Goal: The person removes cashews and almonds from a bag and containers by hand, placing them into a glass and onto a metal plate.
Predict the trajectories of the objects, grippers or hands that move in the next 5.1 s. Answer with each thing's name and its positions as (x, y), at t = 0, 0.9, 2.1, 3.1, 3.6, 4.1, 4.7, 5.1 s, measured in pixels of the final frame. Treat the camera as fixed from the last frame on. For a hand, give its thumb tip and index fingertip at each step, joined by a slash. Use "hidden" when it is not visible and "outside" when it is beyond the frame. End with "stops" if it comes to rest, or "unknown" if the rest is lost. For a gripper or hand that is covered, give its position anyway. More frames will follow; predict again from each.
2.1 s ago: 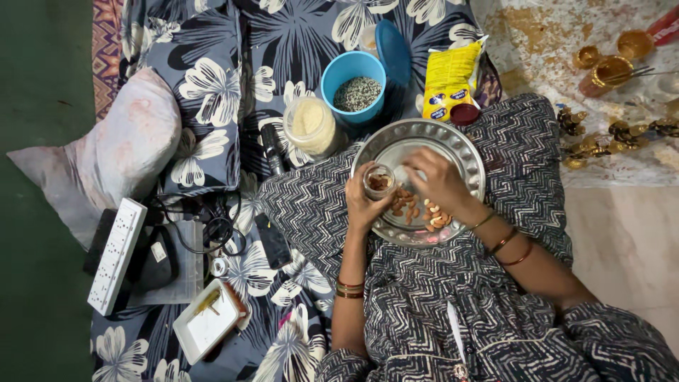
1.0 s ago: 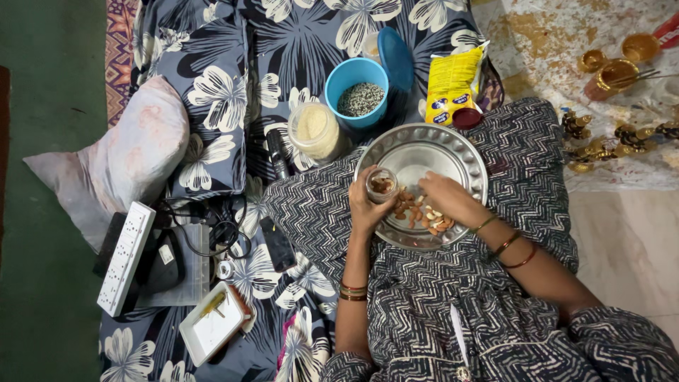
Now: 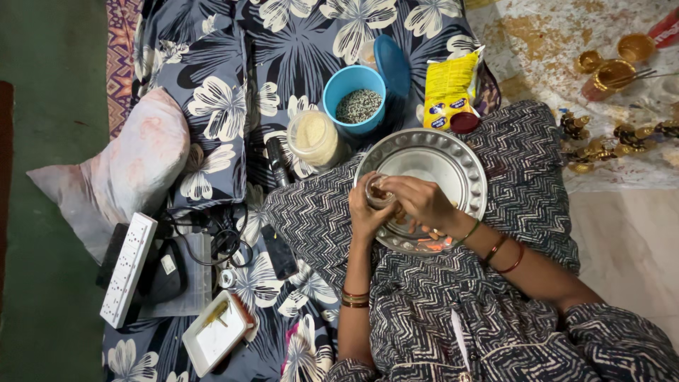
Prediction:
right hand: (400, 194)/(387, 183) (409, 199)/(402, 177) (424, 225)/(412, 212) (388, 194)/(380, 185) (424, 186)/(431, 160) (441, 201)/(436, 197) (398, 188)/(391, 179) (390, 191)/(377, 180)

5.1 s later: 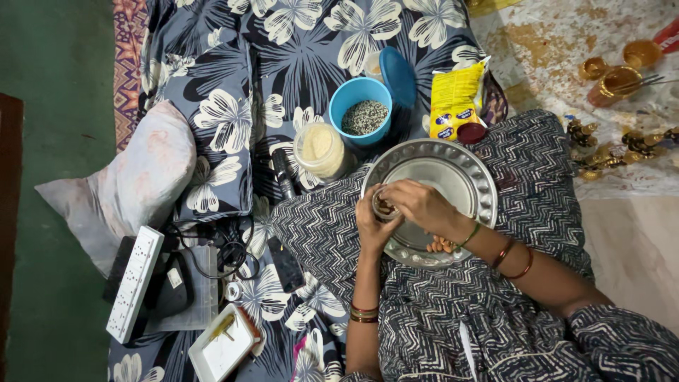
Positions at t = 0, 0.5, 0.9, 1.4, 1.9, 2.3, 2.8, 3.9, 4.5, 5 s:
bunch of almonds and cashews: (442, 243) (442, 243) (442, 243) (442, 243) (440, 235) (439, 238) (444, 243) (444, 243) (444, 243) (452, 228)
right hand: (397, 205)/(385, 194) (395, 209)/(381, 202) (392, 208)/(383, 200) (436, 190)/(440, 170) (442, 236)/(442, 215) (442, 218)/(438, 214) (412, 205)/(407, 196) (399, 213)/(386, 206) (418, 200)/(416, 187) (413, 257)/(402, 234)

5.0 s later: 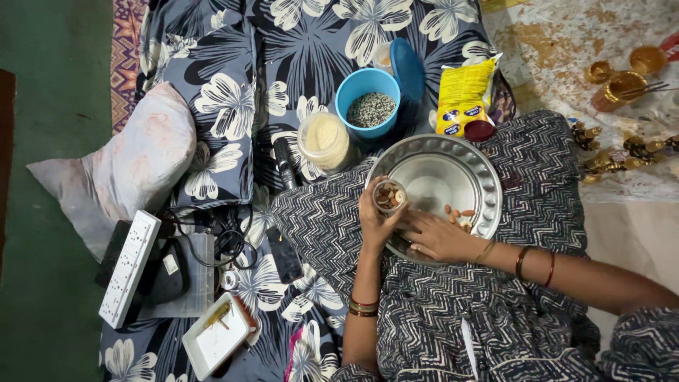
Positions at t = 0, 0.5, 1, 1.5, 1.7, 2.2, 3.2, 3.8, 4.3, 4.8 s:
right hand: (410, 251)/(400, 227) (425, 231)/(420, 218) (439, 193)/(440, 200) (415, 152)/(415, 170) (399, 157)/(401, 176) (376, 173)/(386, 185) (373, 183)/(379, 187) (416, 181)/(425, 168) (440, 237)/(441, 222) (446, 201)/(444, 198)

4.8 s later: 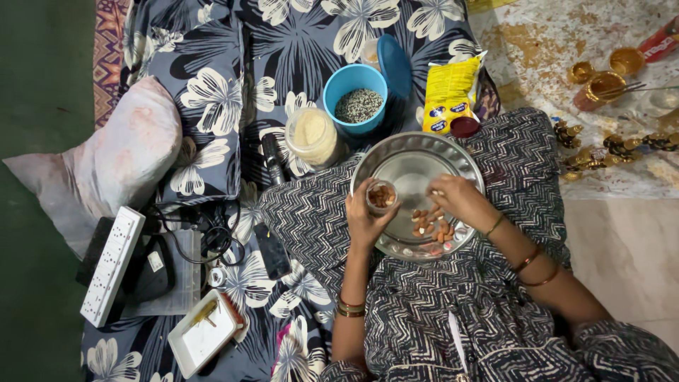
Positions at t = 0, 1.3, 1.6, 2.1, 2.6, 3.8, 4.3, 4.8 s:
left hand: (399, 205)/(372, 180) (417, 245)/(399, 239) (406, 206)/(382, 206) (388, 184)/(367, 185) (385, 182)/(362, 178) (373, 237)/(360, 248) (404, 202)/(378, 200) (399, 246)/(386, 240)
right hand: (431, 195)/(429, 193) (382, 205)/(370, 194) (383, 205)/(372, 196) (383, 204)/(374, 196) stops

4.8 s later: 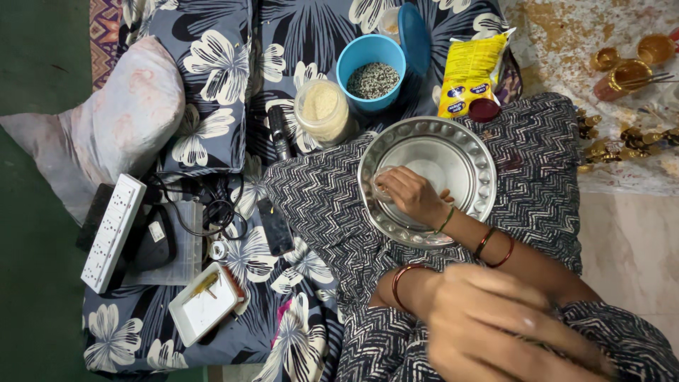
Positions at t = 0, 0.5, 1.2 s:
left hand: (409, 243)/(397, 237) (445, 345)/(440, 340) (411, 204)/(378, 163)
right hand: (391, 189)/(381, 180) (390, 190)/(380, 181) (406, 168)/(403, 156)

